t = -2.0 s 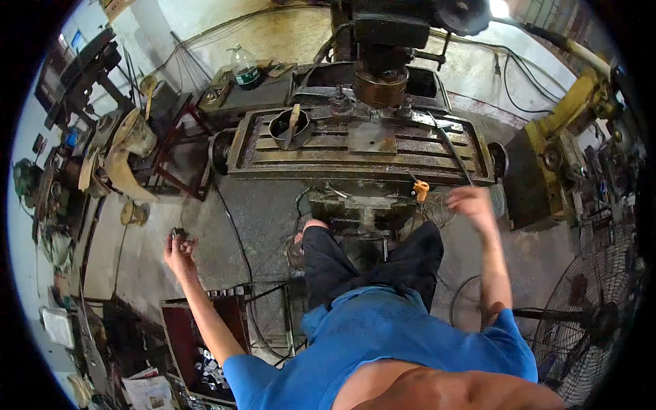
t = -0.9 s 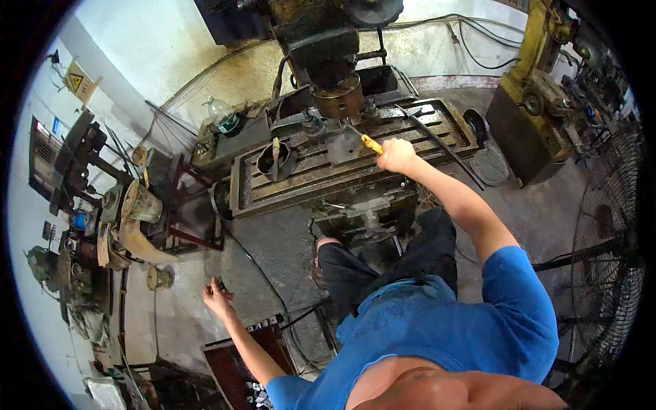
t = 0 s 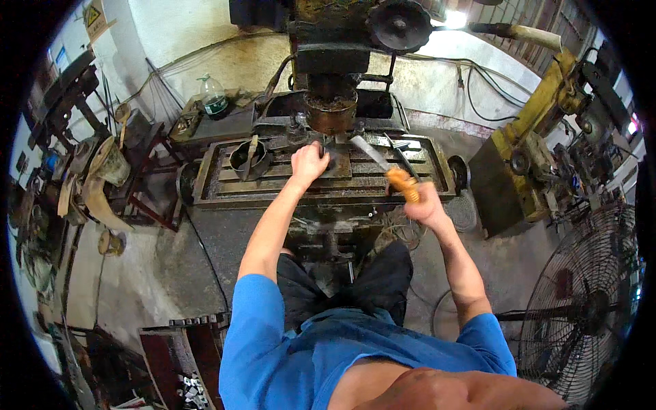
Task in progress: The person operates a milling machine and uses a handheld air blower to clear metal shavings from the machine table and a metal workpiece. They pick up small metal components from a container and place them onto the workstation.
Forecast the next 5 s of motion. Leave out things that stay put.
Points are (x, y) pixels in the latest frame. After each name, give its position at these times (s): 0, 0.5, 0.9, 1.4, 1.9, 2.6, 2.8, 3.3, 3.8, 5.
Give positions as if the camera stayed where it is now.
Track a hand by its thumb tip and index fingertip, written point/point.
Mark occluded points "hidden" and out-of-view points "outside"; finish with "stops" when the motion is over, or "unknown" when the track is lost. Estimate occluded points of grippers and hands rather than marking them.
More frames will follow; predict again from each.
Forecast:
yellow air blow gun: (402, 183) (380, 209) stops
small oil brush: (251, 153) (251, 153) (251, 153) (251, 153) (251, 153) (251, 153) (251, 153) (251, 152) (266, 155) (326, 156)
long feed lever with taped grip: (508, 32) (508, 32) (508, 32) (508, 32) (505, 49) (478, 93) (475, 93) (480, 93) (484, 92) (469, 104)
small metal block: (321, 151) (324, 155) (334, 163) (329, 148) (325, 144) (327, 145) (324, 145) hidden hidden hidden
left hand: (327, 156)/(317, 154) (322, 160)/(322, 153) (329, 164)/(333, 156) (327, 151)/(323, 146) (330, 149)/(320, 146) (329, 150)/(317, 151) (327, 150)/(316, 149) (253, 166)/(243, 152) (254, 163)/(254, 163) (311, 161)/(311, 159)
right hand: (402, 207)/(395, 198) (387, 222)/(388, 216) (409, 236)/(405, 227) (429, 227)/(423, 217) (571, 86)/(550, 50) (513, 147)/(509, 132) (516, 146)/(510, 131) (513, 149)/(511, 128) (515, 146)/(512, 127) (496, 164)/(493, 151)

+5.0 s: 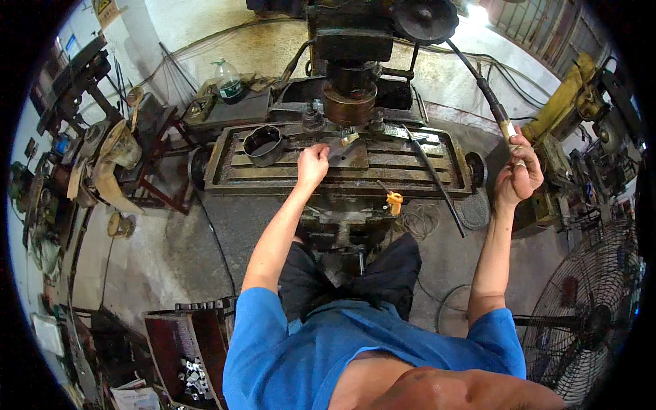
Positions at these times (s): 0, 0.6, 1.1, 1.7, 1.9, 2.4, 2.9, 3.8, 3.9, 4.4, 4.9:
yellow air blow gun: (395, 202) (395, 202) (395, 202) (395, 202) (395, 202) (395, 202) (394, 202) (364, 154) (371, 161) (335, 241) (301, 265)
small oil brush: (342, 145) (341, 139) (339, 140) (343, 135) (334, 136) (269, 133) (267, 139) stops
long feed lever with taped grip: (492, 101) (491, 104) (501, 97) (519, 72) (561, 68) (529, 27) stops
small metal block: hidden hidden hidden hidden hidden hidden hidden (215, 218) (211, 221) (279, 208) hidden
left hand: (326, 149)/(326, 147) (326, 151)/(324, 147) (323, 149)/(321, 147) (329, 144)/(326, 141) (320, 143)/(318, 141) (262, 147)/(260, 143) (247, 169)/(238, 160) (218, 216)/(213, 211) (217, 220)/(212, 215) (270, 216)/(270, 203) (188, 303)/(183, 293)
right hand: (517, 166)/(514, 153) (511, 169)/(508, 156) (525, 147)/(523, 136) (566, 107)/(559, 96) (575, 73)/(570, 60) (482, 193)/(486, 170) (388, 216)/(388, 212) (375, 173)/(381, 170) (381, 178)/(388, 174) (361, 254)/(367, 245) (324, 278)/(322, 265)

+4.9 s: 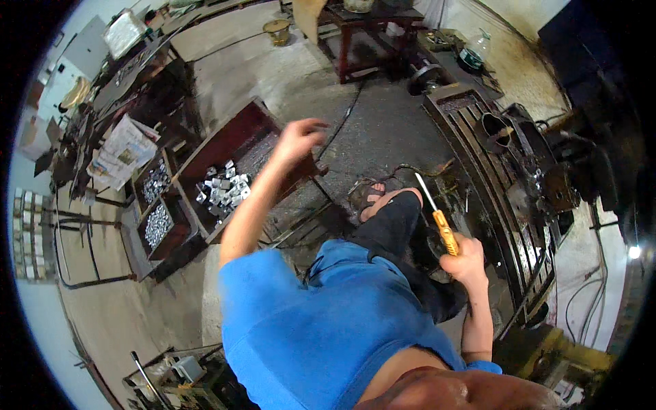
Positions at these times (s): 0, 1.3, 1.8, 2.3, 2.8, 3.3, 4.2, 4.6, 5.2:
yellow air blow gun: (444, 231) (438, 243) (404, 192) (460, 216) (521, 239) (497, 266) stops
small metal block: hidden (214, 172) (348, 116) (426, 146) (513, 180) (513, 191) (525, 192) stops
left hand: (318, 138)/(321, 127) (215, 170)/(211, 168) (344, 114)/(345, 115) (431, 135)/(426, 141) (511, 188)/(508, 181) (509, 192)/(513, 187) (523, 197)/(524, 187) stops
right hand: (445, 257)/(450, 247) (443, 264)/(448, 254) (412, 218)/(416, 211) (461, 247)/(463, 243) (512, 258)/(510, 259) (493, 274)/(493, 274) (602, 325)/(616, 315) unknown

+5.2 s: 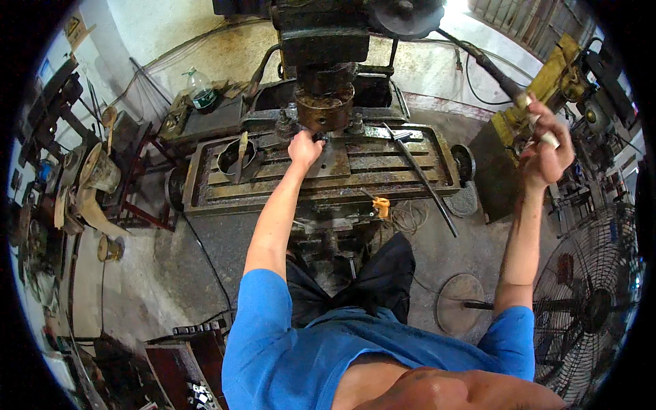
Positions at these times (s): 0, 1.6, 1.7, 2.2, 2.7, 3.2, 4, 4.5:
small oil brush: (241, 152) (241, 152) (241, 152) (241, 152) (238, 152) (298, 139) (322, 150) (319, 147)
long feed lever with taped grip: (503, 80) (496, 81) (494, 85) (488, 79) (490, 76) (488, 79) (477, 91) (472, 95)
left hand: (323, 142)/(311, 140) (322, 142)/(309, 140) (322, 142)/(309, 140) (319, 142)/(308, 138) (243, 172)/(232, 157) (293, 145)/(293, 142) (303, 158)/(303, 153) (301, 161)/(301, 155)
right hand: (542, 144)/(540, 119) (540, 137)/(535, 121) (535, 142)/(531, 126) (530, 147)/(527, 127) (533, 142)/(530, 118) (530, 146)/(528, 124) (510, 163)/(509, 143) (500, 167)/(498, 150)

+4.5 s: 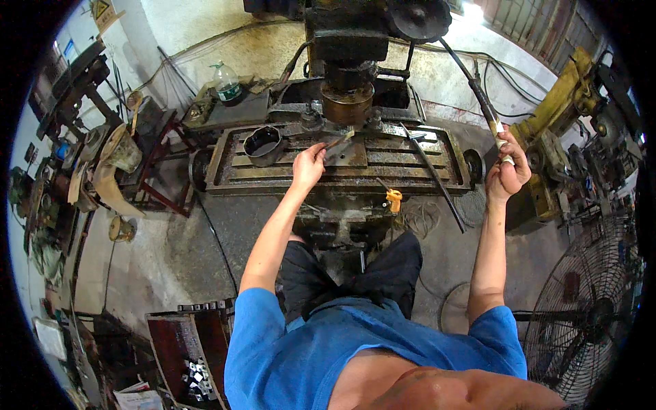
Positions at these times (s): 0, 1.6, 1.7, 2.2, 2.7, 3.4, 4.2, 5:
yellow air blow gun: (394, 200) (394, 200) (394, 200) (394, 199) (414, 178) (383, 164) (298, 274) (292, 286)
small oil brush: (340, 140) (326, 137) (322, 133) (269, 135) stops
long feed lever with taped grip: (483, 100) hidden (567, 74) (524, 32) stops
small metal block: hidden hidden hidden hidden (222, 184) (200, 238) (172, 347) hidden
left hand: (323, 151)/(323, 146) (314, 143)/(315, 139) (306, 145)/(306, 140) (269, 156)/(263, 151) (230, 180)/(223, 176) (205, 235)/(202, 231) (177, 345)/(172, 342) (173, 357)/(170, 358)

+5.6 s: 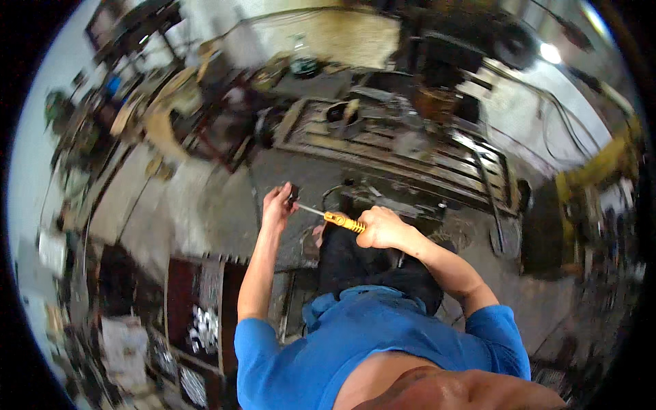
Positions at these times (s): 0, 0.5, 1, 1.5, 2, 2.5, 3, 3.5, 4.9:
yellow air blow gun: (343, 221) (470, 183) (448, 205) stops
long feed lever with taped grip: (593, 84) (593, 84) (593, 84) (593, 84) (573, 120) (566, 126) (560, 130) (553, 131) (566, 120)
small metal block: (293, 194) (414, 141) (418, 137) (416, 129) (416, 128) (417, 129) (326, 152) (168, 296) hidden
left hand: (287, 183)/(288, 192) (415, 146)/(409, 137) (414, 142)/(415, 134) (419, 135)/(410, 128) (417, 134)/(407, 130) (418, 134)/(409, 128) (335, 157)/(333, 146) (169, 290)/(166, 290) (203, 297)/(191, 295)
right hand: (369, 238)/(363, 228) (470, 197)/(464, 183) (452, 216)/(454, 209) (594, 146)/(602, 121) (601, 177)/(593, 160) (584, 189)/(581, 175) (578, 192)/(576, 176) (576, 188)/(574, 168) (590, 178)/(589, 160)

